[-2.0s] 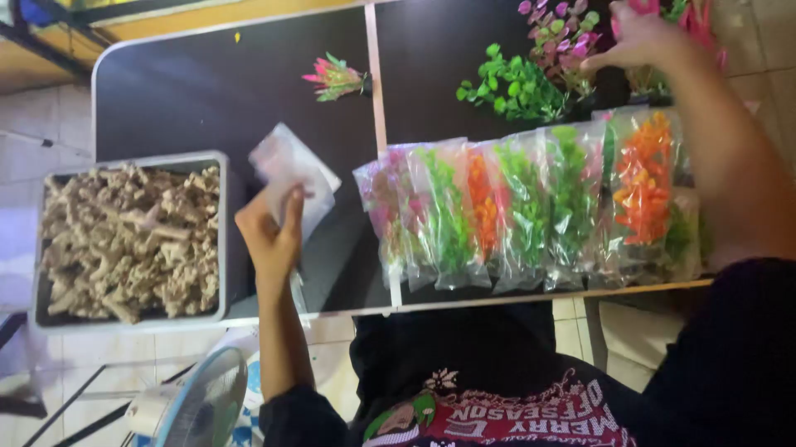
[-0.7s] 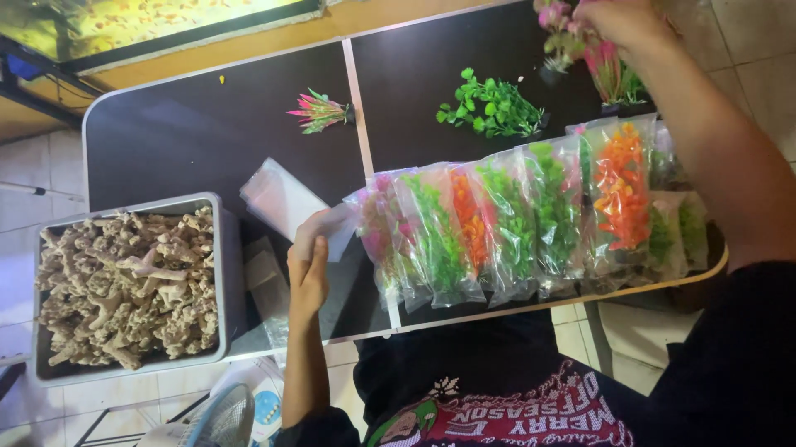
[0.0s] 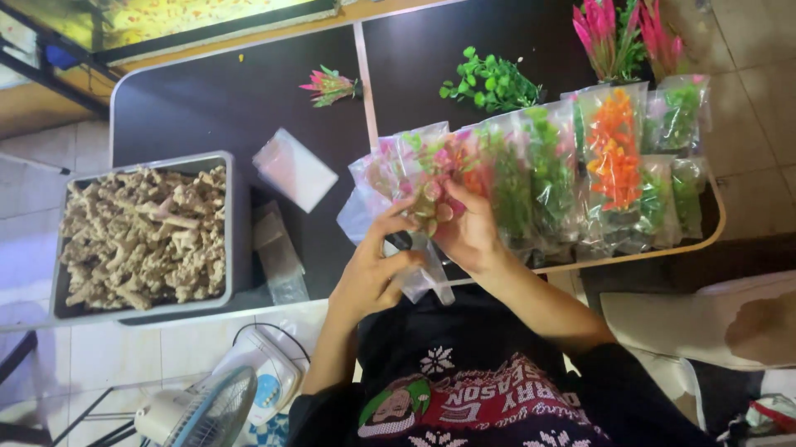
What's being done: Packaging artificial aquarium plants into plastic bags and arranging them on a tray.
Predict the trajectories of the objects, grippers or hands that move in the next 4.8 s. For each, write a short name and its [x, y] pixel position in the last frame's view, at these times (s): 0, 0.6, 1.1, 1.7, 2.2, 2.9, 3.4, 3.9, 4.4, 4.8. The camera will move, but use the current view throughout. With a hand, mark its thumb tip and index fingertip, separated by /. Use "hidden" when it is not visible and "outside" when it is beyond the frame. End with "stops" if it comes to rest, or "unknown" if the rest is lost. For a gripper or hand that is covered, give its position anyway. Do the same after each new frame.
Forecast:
pink and green round-leaf artificial plant: [433, 192] [448, 222] [502, 226] [503, 226] [501, 207] [499, 209] [497, 198] [502, 201] [497, 211] [498, 212]
clear plastic bag: [396, 248] [403, 286] [346, 255] [387, 230] [391, 238] [392, 231] [402, 232] [391, 233] stops
left hand: [416, 272]/[422, 263] [397, 285]/[408, 288] [342, 239]/[352, 238] [386, 229]/[383, 214] [380, 240]/[389, 218] [382, 236]/[391, 211] [379, 246]/[398, 214] [388, 231]/[377, 205] [382, 229]/[376, 204] [381, 229]/[372, 204]
right hand: [445, 180]/[435, 183] [463, 183]/[432, 178] [536, 186]/[510, 187] [539, 174]/[515, 187] [527, 157]/[504, 168] [517, 157]/[496, 171] [519, 150]/[500, 162] [522, 154]/[504, 167] [510, 160]/[492, 176] [505, 160]/[488, 176]

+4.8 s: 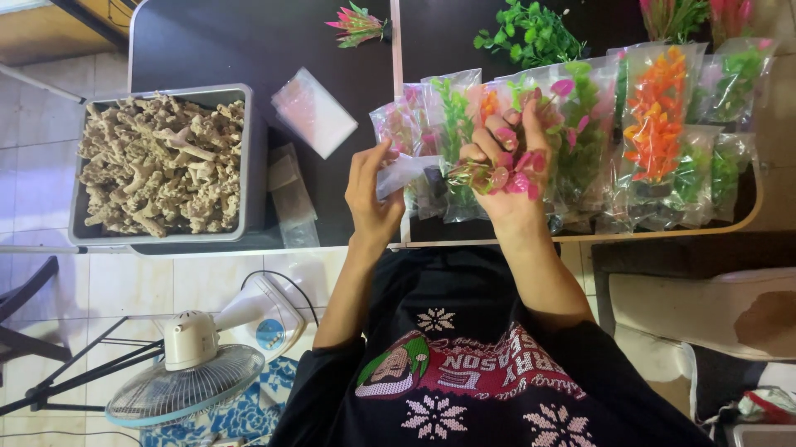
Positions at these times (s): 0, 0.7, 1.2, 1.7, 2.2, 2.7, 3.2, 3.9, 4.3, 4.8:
pink and green round-leaf artificial plant: [520, 159] [516, 151] [518, 149] [514, 143] [472, 95] [484, 111] [481, 149] [485, 134] [472, 156] [482, 158]
clear plastic bag: [404, 173] [406, 176] [399, 174] [392, 178] [378, 190] [399, 176] [407, 185] [400, 187] [394, 189] [390, 195]
left hand: [395, 170]/[389, 139] [410, 179]/[414, 155] [422, 175]/[423, 145] [434, 178]/[434, 146] [412, 164]/[405, 154] [418, 169]/[413, 143] [415, 173]/[423, 152] [387, 161]/[414, 169] [393, 165]/[419, 141] [415, 164]/[424, 132]
right hand: [536, 103]/[515, 119] [530, 96]/[513, 115] [535, 106]/[517, 129] [523, 113]/[497, 118] [450, 167]/[466, 76] [440, 128]/[469, 105] [434, 121]/[462, 83] [450, 134]/[458, 91] [449, 154]/[454, 136] [456, 164]/[458, 135]

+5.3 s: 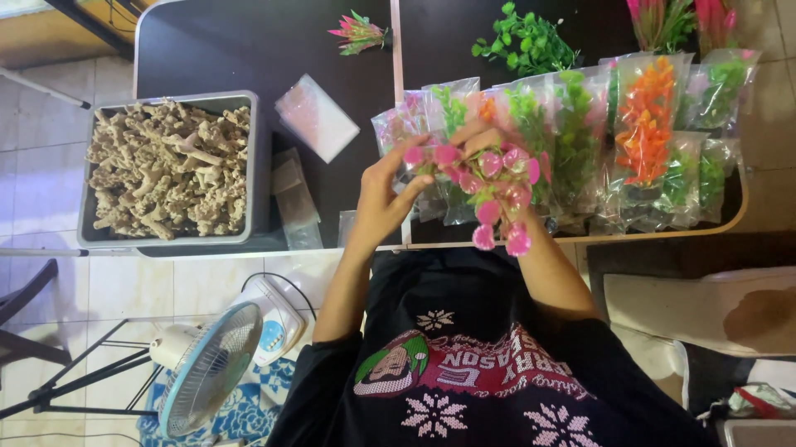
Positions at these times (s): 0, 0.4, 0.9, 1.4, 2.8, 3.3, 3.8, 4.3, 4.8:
pink and green round-leaf artificial plant: [483, 176] [473, 191] [476, 195] [467, 173] [457, 179] [461, 182] [447, 151] [407, 136] [485, 149]
clear plastic bag: [388, 202] [384, 207] [384, 204] [385, 176] [388, 157] [396, 164] [382, 180] [429, 222] [441, 219]
left hand: [436, 179]/[428, 138] [440, 182]/[430, 140] [446, 194]/[437, 159] [429, 181]/[421, 151] [426, 166]/[439, 154] [436, 177]/[448, 157] [425, 168]/[407, 133] [404, 176]/[429, 157] [440, 194]/[438, 159]
right hand: [473, 184]/[463, 149] [467, 185]/[458, 161] [450, 189]/[454, 175] [499, 192]/[482, 108] [449, 182]/[449, 172] [443, 167]/[451, 162] [517, 160]/[505, 109] [451, 199]/[463, 151] [479, 176]/[494, 161]

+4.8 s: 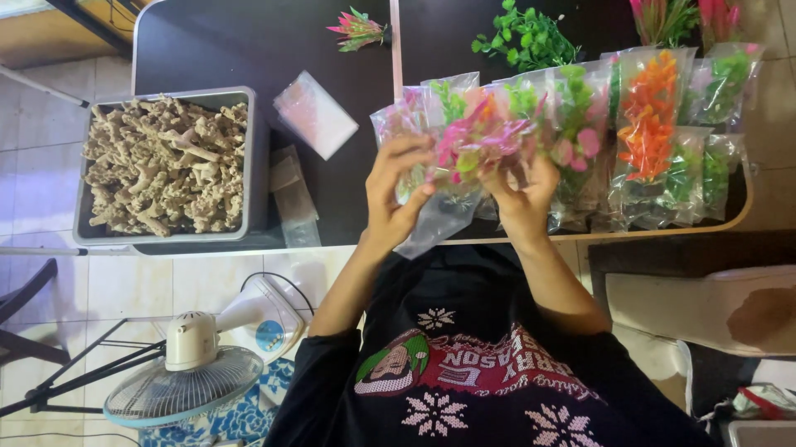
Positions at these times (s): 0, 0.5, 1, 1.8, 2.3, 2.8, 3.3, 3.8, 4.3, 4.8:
pink and green round-leaf artificial plant: [483, 143] [480, 143] [448, 154] [444, 141] [477, 139] [460, 146] [450, 159] [469, 185] [472, 193] [483, 224]
clear plastic bag: [438, 214] [462, 230] [471, 230] [471, 231] [456, 221] [449, 213] [457, 219] [456, 225] [449, 227] [439, 229]
left hand: [436, 187]/[434, 152] [450, 195]/[449, 191] [445, 200]/[426, 189] [439, 186]/[441, 183] [456, 196]/[453, 194] [442, 183]/[440, 179] [437, 207]/[436, 196] [442, 233]/[432, 138] [463, 220]/[456, 168] [458, 223]/[455, 179]
right hand: [476, 171]/[492, 156] [485, 155]/[482, 135] [458, 168]/[458, 140] [444, 181]/[451, 145] [449, 176]/[467, 155] [445, 201]/[457, 174] [449, 192]/[464, 181] [516, 177]/[462, 155] [455, 225]/[459, 162] [470, 221]/[453, 206]

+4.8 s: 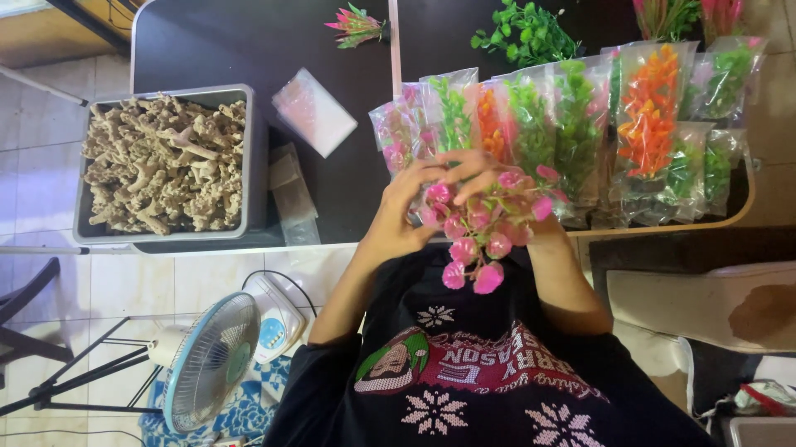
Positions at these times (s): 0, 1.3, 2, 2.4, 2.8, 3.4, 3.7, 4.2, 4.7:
pink and green round-leaf artificial plant: [483, 221] [460, 206] [445, 193] [454, 182] [458, 169] [447, 172] [451, 177] [455, 189] [464, 191]
clear plastic bag: [438, 226] [435, 232] [431, 229] [431, 229] [430, 222] [429, 222] [430, 221] [436, 211] [431, 207]
left hand: [457, 220]/[454, 176] [457, 227]/[457, 186] [461, 224]/[450, 159] [460, 214]/[452, 162] [460, 210]/[460, 166] [449, 217]/[456, 184] [456, 217]/[450, 194] [468, 218]/[450, 158] [466, 224]/[455, 187]
right hand: [469, 218]/[452, 203] [482, 218]/[466, 195] [459, 185]/[484, 190] [449, 218]/[467, 128] [444, 185]/[475, 120] [444, 192]/[466, 135] [442, 206]/[468, 129] [448, 215]/[465, 155] [460, 189]/[466, 166]

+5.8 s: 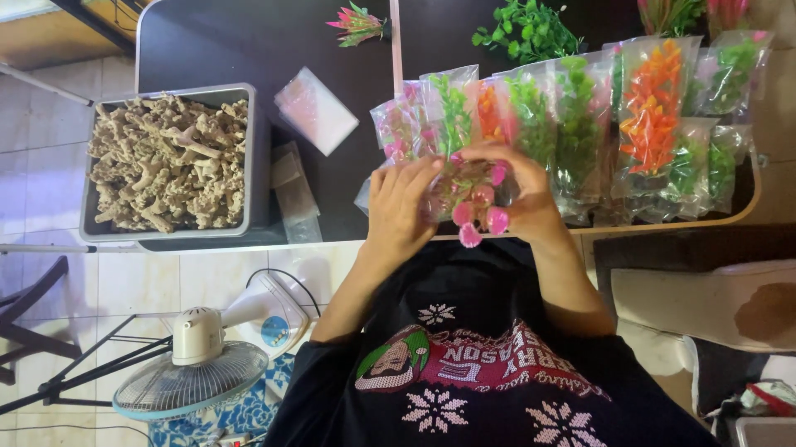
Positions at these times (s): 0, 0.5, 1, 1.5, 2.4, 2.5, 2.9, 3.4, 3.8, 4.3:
pink and green round-leaf artificial plant: [468, 196] [462, 217] [462, 225] [453, 226] [457, 228] [460, 226] [464, 230] [462, 218] [456, 215] [458, 204]
clear plastic bag: [417, 196] [410, 196] [429, 210] [433, 205] [448, 212] [450, 208] [460, 215] [456, 203] [448, 202] [450, 193]
left hand: [428, 204]/[440, 162] [430, 215]/[446, 163] [448, 229]/[455, 174] [457, 224]/[446, 166] [475, 224]/[469, 167] [476, 223]/[464, 165] [471, 231]/[481, 172] [461, 228]/[472, 169] [463, 222]/[472, 182] [462, 209]/[470, 170]
right hand: [462, 224]/[458, 156] [455, 223]/[462, 216] [468, 241]/[470, 235] [454, 237]/[449, 220] [462, 216]/[451, 215] [475, 226]/[452, 213] [474, 214]/[470, 229] [470, 202]/[462, 216] [463, 203]/[454, 212] [463, 192]/[458, 200]

